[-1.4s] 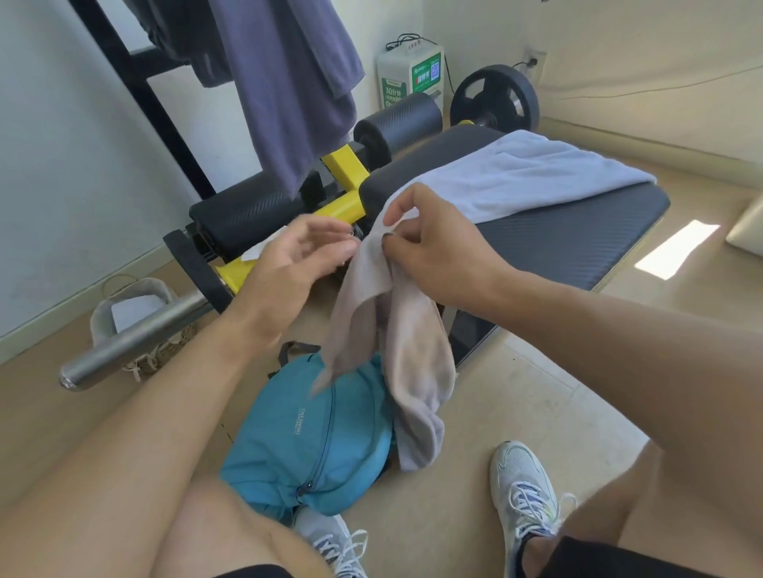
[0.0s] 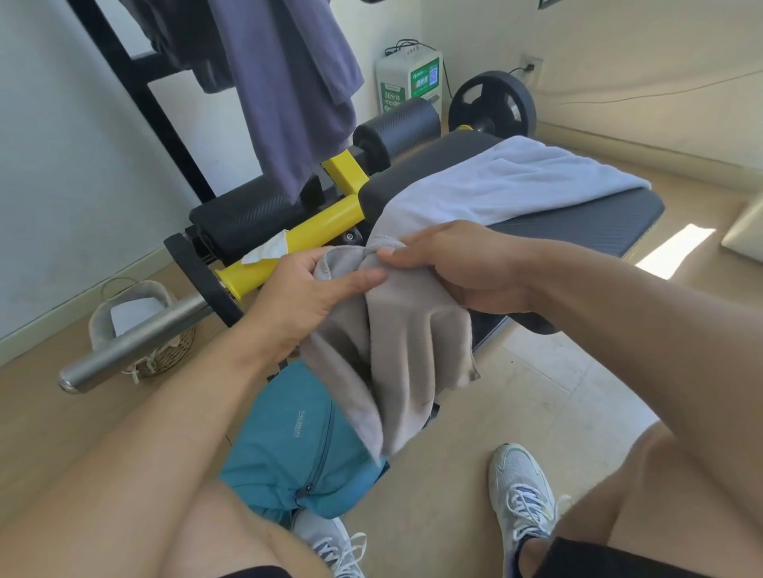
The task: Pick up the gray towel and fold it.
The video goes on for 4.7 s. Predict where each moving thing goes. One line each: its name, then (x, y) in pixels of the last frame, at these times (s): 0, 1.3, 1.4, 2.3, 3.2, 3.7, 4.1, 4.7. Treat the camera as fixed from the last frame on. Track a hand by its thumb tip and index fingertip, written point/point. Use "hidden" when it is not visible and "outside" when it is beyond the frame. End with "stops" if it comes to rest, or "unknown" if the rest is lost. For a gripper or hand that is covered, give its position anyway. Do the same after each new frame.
gray towel: (391, 340) (377, 328) (370, 330) (418, 347) (426, 347) (430, 333) (414, 349) (378, 358)
left hand: (384, 277)/(378, 263) (372, 268)/(384, 272) (369, 264)/(381, 272) (361, 264)/(386, 273) (363, 277)/(392, 272) (364, 273)/(395, 271) (373, 273)/(390, 277) (349, 273)/(367, 273)
right hand: (385, 261)/(372, 280) (386, 292)/(344, 250) (377, 288)/(342, 256) (367, 265)/(380, 267) (380, 269)/(379, 264) (380, 271)/(391, 268) (374, 279)/(388, 268) (382, 332)/(377, 293)

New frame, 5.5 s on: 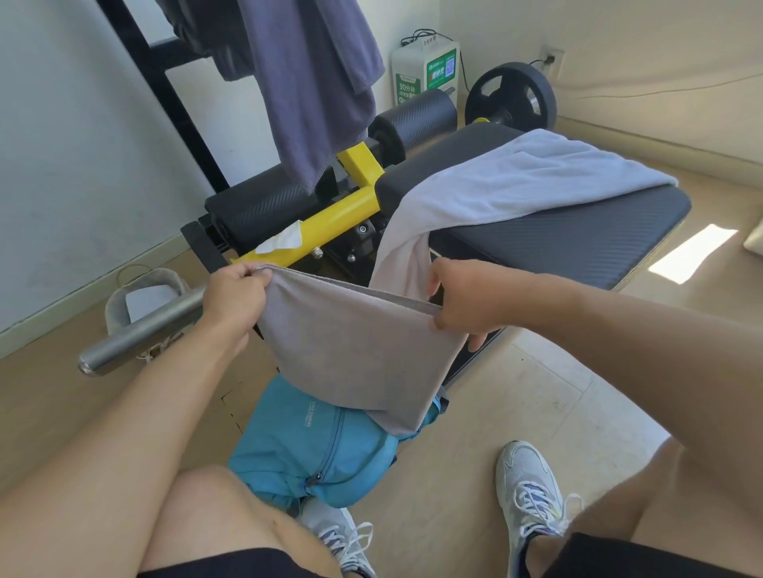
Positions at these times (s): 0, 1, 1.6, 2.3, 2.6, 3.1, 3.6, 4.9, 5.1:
gray towel: (361, 346) (366, 330) (373, 344) (398, 333) (418, 338) (403, 324) (408, 338) (390, 361) (385, 342)
left hand: (268, 269)/(276, 269) (269, 254)/(270, 257) (391, 264)/(392, 270) (389, 262)/(397, 264) (403, 273)/(403, 268) (367, 264)/(359, 265) (379, 270)/(360, 276) (365, 283)/(389, 250) (348, 285)/(368, 253)
right hand: (434, 318)/(435, 303) (439, 278)/(442, 283) (402, 306)/(382, 297) (398, 272)/(422, 270) (394, 277)/(423, 275) (423, 289)/(438, 279) (447, 281)/(447, 269) (392, 346)/(402, 323) (399, 358)/(410, 330)

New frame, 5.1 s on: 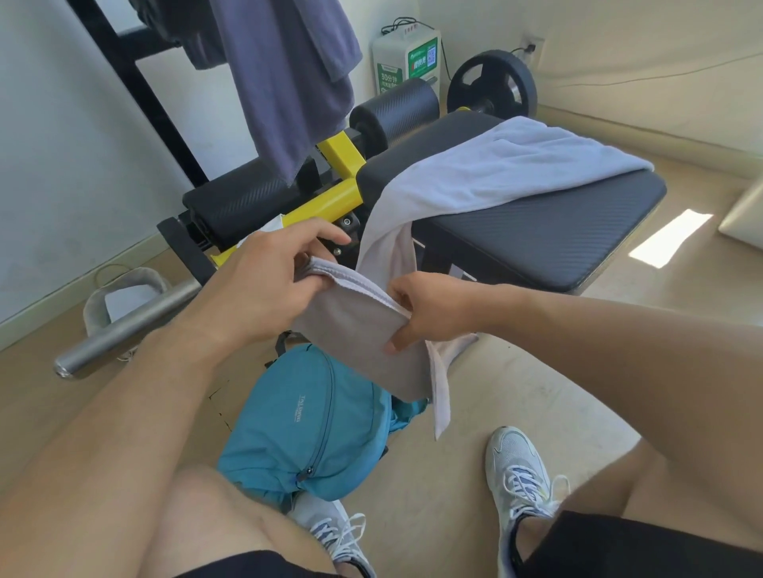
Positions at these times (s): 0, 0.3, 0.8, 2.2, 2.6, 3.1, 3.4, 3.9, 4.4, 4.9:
gray towel: (370, 334) (363, 340) (344, 334) (366, 348) (348, 309) (335, 302) (312, 309) (325, 322) (351, 327) (331, 320)
left hand: (330, 277)/(349, 244) (286, 282)/(314, 272) (260, 265)/(271, 271) (347, 289)/(354, 270) (313, 284)/(321, 272) (288, 284)/(288, 269) (270, 282)/(274, 270) (291, 283)/(304, 276) (300, 295)/(302, 268) (235, 310)/(244, 313)
right hand: (385, 349)/(395, 321) (421, 360)/(418, 339) (440, 336)/(418, 345) (354, 304)/(346, 288) (387, 309)/(379, 278) (387, 264)/(380, 260) (364, 310)/(366, 326) (371, 345)/(375, 336) (393, 301)/(396, 299) (419, 277)/(411, 288)

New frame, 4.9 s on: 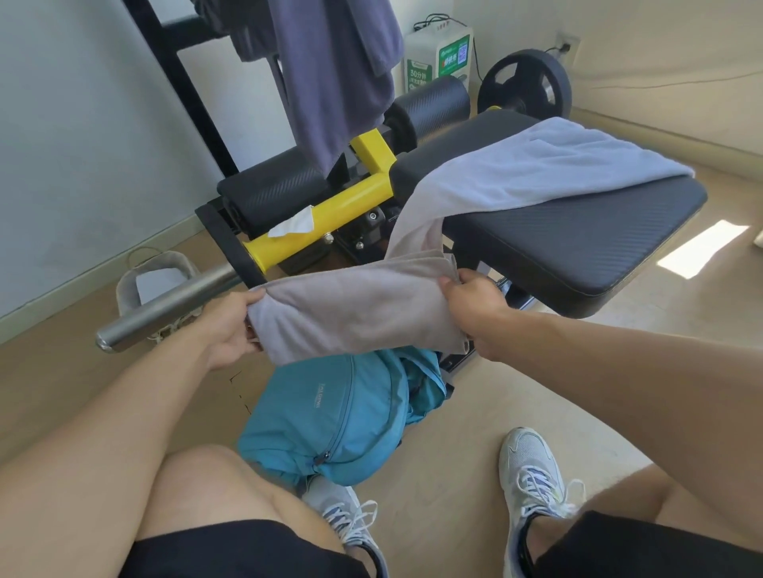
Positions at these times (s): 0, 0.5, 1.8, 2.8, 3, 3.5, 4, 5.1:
gray towel: (358, 310) (359, 342) (387, 333) (383, 346) (378, 345) (380, 318) (393, 335) (388, 330)
left hand: (266, 295)/(273, 299) (290, 284)/(287, 299) (367, 307)/(355, 270) (364, 309)/(382, 317) (360, 272)/(382, 304) (357, 287)/(377, 296) (372, 301)/(381, 295) (365, 283)/(350, 294)
right hand: (447, 273)/(438, 283) (436, 273)/(438, 295) (386, 319)/(385, 297) (385, 319)/(372, 280) (379, 320)/(364, 280) (408, 330)/(378, 284) (402, 332)/(384, 306) (400, 297)/(393, 321)

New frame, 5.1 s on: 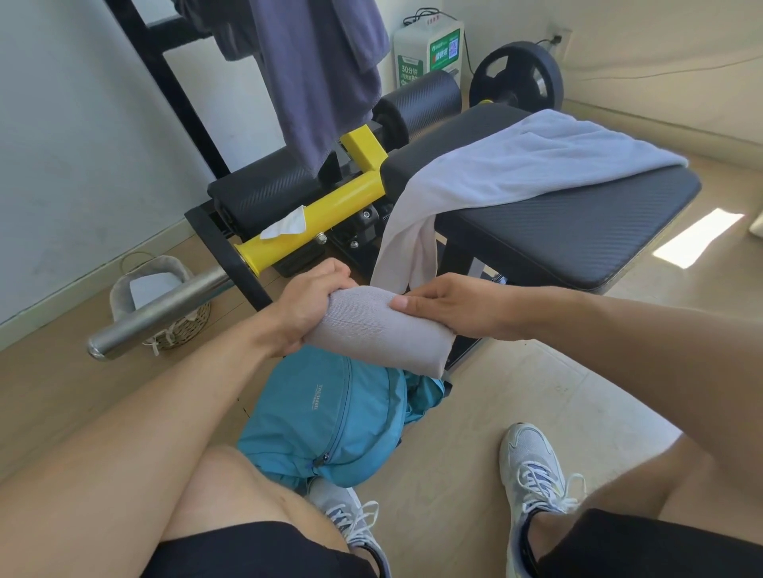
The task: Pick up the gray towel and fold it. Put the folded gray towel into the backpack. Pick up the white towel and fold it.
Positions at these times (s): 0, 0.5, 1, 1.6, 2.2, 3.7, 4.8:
gray towel: (381, 330) (404, 340) (457, 375) (450, 370) (399, 377) hidden hidden
white towel: (522, 161) (522, 161) (522, 161) (522, 161) (522, 161) (522, 161) (552, 175)
teal backpack: (334, 411) (334, 411) (350, 414) (336, 387) (312, 403) (328, 394) (334, 415)
left hand: (357, 283)/(343, 294) (373, 267)/(370, 267) (387, 377)/(378, 377) (364, 403)/(368, 393) (298, 372)/(291, 363) (324, 351)/(338, 314) (398, 218)/(408, 230)
right hand: (393, 297)/(387, 321) (385, 320)/(395, 332) (429, 367)/(445, 360) (434, 361)/(444, 356) (379, 366)/(392, 356) (364, 374)/(367, 353) (411, 207)/(413, 211)

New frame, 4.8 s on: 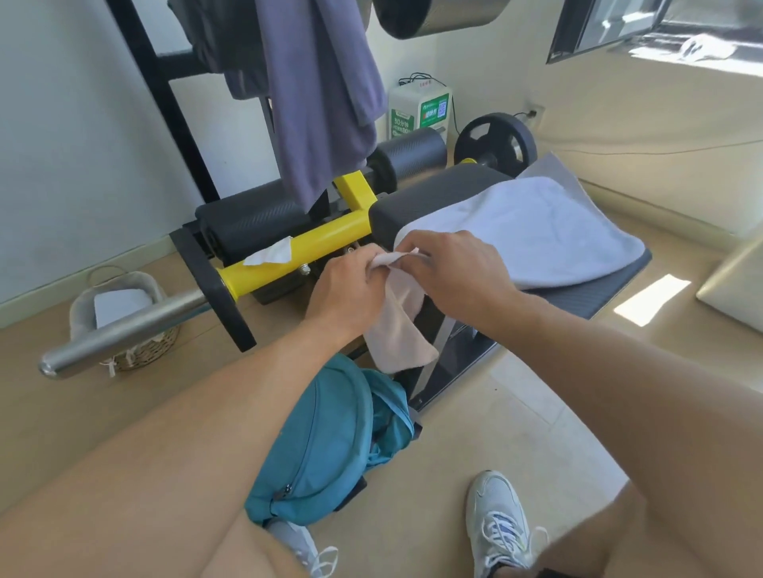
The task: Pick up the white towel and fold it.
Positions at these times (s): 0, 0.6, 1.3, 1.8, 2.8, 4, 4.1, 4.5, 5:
white towel: (525, 232) (370, 309) (380, 345) (384, 311) (375, 343) (381, 348) (387, 352) (413, 371) (402, 356)
left hand: (383, 260)/(391, 272) (332, 251)/(317, 283) (376, 284)/(375, 269) (319, 276)/(329, 268) (381, 313)/(389, 276) (381, 285)/(371, 276) (377, 285)/(375, 279) (382, 285)/(390, 286) (391, 297)/(392, 289)
right hand: (396, 251)/(398, 254) (407, 264)/(402, 289) (371, 312)/(383, 290) (390, 274)/(391, 250) (416, 287)/(384, 253) (386, 295)/(371, 300) (382, 297)/(369, 301) (386, 280)/(384, 281) (382, 278)/(388, 271)

